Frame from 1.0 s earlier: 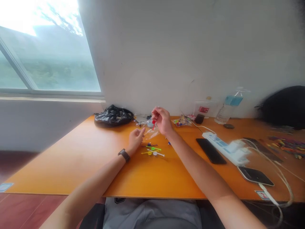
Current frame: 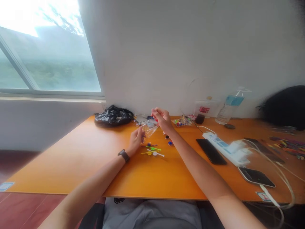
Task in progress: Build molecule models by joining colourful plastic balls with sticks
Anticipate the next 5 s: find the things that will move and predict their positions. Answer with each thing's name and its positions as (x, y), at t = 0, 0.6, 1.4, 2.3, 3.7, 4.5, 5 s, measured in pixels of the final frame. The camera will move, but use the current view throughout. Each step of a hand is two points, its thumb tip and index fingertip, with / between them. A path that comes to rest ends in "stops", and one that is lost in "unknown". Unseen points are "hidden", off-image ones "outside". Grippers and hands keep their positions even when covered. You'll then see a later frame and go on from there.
clear zip bag: (150, 130) (147, 131) (146, 127) (151, 132) (153, 134) (152, 133) (143, 126)
red ball-and-stick model: (156, 119) (154, 128) hidden (150, 136) (151, 141) (148, 140) (137, 134)
left hand: (142, 127)/(144, 136) (143, 127)/(144, 134) (139, 125)/(139, 128) (144, 128)/(143, 124) (153, 137)/(151, 137) (151, 135)/(149, 134) (139, 125)/(138, 126)
right hand: (152, 109)/(152, 118) (155, 109)/(154, 118) (144, 128)/(145, 126) (153, 124)/(152, 124) (153, 119)/(151, 121) (154, 118)/(153, 119) (154, 125)/(158, 125)

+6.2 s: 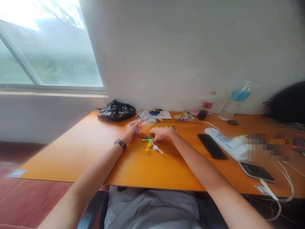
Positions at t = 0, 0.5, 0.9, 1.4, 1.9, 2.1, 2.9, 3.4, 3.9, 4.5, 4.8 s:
clear zip bag: (145, 122) (145, 122) (145, 122) (145, 121) (146, 122) (148, 123) (147, 124) (150, 126) (148, 129) (150, 133) (149, 133)
red ball-and-stick model: (139, 128) (139, 128) (140, 128) (139, 128) (142, 129) (142, 128) (143, 129) (148, 132) (148, 137) (150, 143) (147, 144)
green ball-and-stick model: (150, 140) (150, 138) (150, 135) (149, 133) (153, 118) (158, 115) (152, 118) (152, 114) (147, 116) (149, 119) (150, 120)
left hand: (142, 121)/(142, 121) (142, 121)/(141, 122) (142, 121)/(141, 122) (141, 120)/(140, 121) (143, 120)/(142, 123) (143, 120)/(143, 123) (140, 119)/(142, 125) (145, 122)/(144, 120) (147, 125)/(143, 120) (142, 125)/(144, 127) (141, 125)/(143, 126)
right hand: (153, 144)/(154, 141) (155, 139)/(154, 137) (156, 138)/(154, 138) (153, 134)/(153, 134) (158, 116)/(157, 119) (161, 114)/(159, 115) (156, 116)/(156, 117) (153, 113)/(156, 115) (148, 114)/(151, 116) (152, 118)/(154, 118) (154, 120)/(156, 120)

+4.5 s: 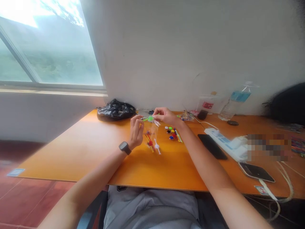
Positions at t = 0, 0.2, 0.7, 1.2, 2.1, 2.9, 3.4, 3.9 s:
clear zip bag: (150, 132) (150, 132) (147, 129) (144, 127) (144, 128) (143, 125) (146, 128) (148, 128)
red ball-and-stick model: (151, 143) (148, 144) (147, 139) (143, 134) (144, 135) (143, 133) (147, 135) (148, 135)
green ball-and-stick model: (150, 119) (151, 120) (144, 141) hidden hidden hidden hidden hidden
blue ball-and-stick model: (148, 133) (148, 133) (148, 133) (149, 127) (150, 116) hidden hidden (146, 130)
yellow ball-and-stick model: (150, 144) (150, 144) (150, 144) (150, 144) (150, 144) (150, 125) (151, 112) (146, 137)
left hand: (142, 125)/(144, 126) (142, 125)/(144, 126) (139, 122)/(141, 124) (135, 120)/(137, 122) (137, 120)/(139, 121) (136, 119)/(138, 121) (142, 122)/(143, 122) (142, 123)/(144, 123)

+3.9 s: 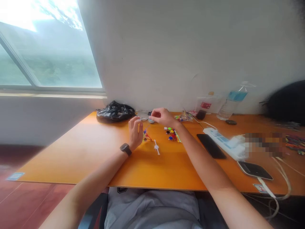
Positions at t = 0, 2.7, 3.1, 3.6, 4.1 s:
clear zip bag: (147, 130) (150, 139) (153, 138) (154, 135) (153, 132)
red ball-and-stick model: (147, 136) hidden (156, 142) hidden hidden
green ball-and-stick model: hidden hidden (152, 142) (150, 139) (149, 135)
yellow ball-and-stick model: (145, 139) hidden (150, 142) hidden hidden
white ball-and-stick model: (156, 147) hidden (154, 137) (155, 135) (153, 134)
left hand: (141, 124)/(143, 124) (148, 130)/(149, 130) (150, 129)/(150, 128) (158, 139)/(157, 130) (159, 140)/(157, 132)
right hand: (149, 118)/(152, 120) (147, 135)/(143, 134) (157, 134)/(157, 134) (159, 131)/(160, 133) (159, 130)/(160, 133)

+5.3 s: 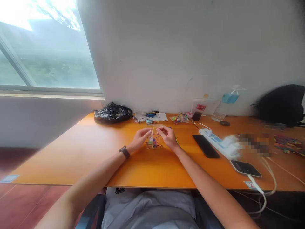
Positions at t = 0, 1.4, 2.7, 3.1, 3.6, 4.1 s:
clear zip bag: (153, 139) (153, 145) (174, 119) stops
red ball-and-stick model: (154, 143) (154, 149) hidden hidden hidden hidden
left hand: (153, 132)/(154, 133) (151, 131)/(150, 132) (144, 126)/(145, 129) (150, 138)/(150, 135) (151, 138)/(150, 131) (144, 119)/(143, 118)
right hand: (158, 129)/(158, 132) (157, 131)/(157, 132) (178, 120)/(177, 121) (168, 127)/(168, 126) (173, 126)/(171, 130) (176, 125)/(171, 129)

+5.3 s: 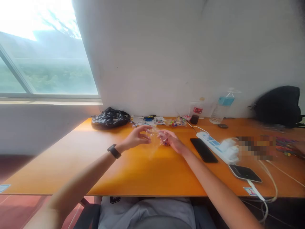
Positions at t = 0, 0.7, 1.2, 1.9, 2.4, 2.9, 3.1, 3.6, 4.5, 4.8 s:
clear zip bag: (153, 140) (142, 140) (133, 140) stops
black plastic stick: hidden hidden hidden (168, 136) (169, 136) (157, 141) (153, 142) (151, 145) (151, 147) (153, 147)
left hand: (151, 141)/(152, 128) (134, 136)/(135, 131) (148, 147)/(149, 139) (150, 149)/(150, 147) (153, 154)/(157, 149) (150, 148)/(150, 149) (149, 145)/(150, 143) (152, 147)/(153, 146) (151, 150)/(156, 148) (151, 150)/(155, 150)
right hand: (164, 132)/(159, 133) (166, 133)/(165, 134) (163, 137)/(160, 136) (167, 139)/(168, 141) (170, 135)/(170, 137) (157, 143)/(158, 141) (154, 146)/(155, 144) (154, 144)/(153, 144) (154, 145)/(153, 146) (154, 146)/(153, 147)

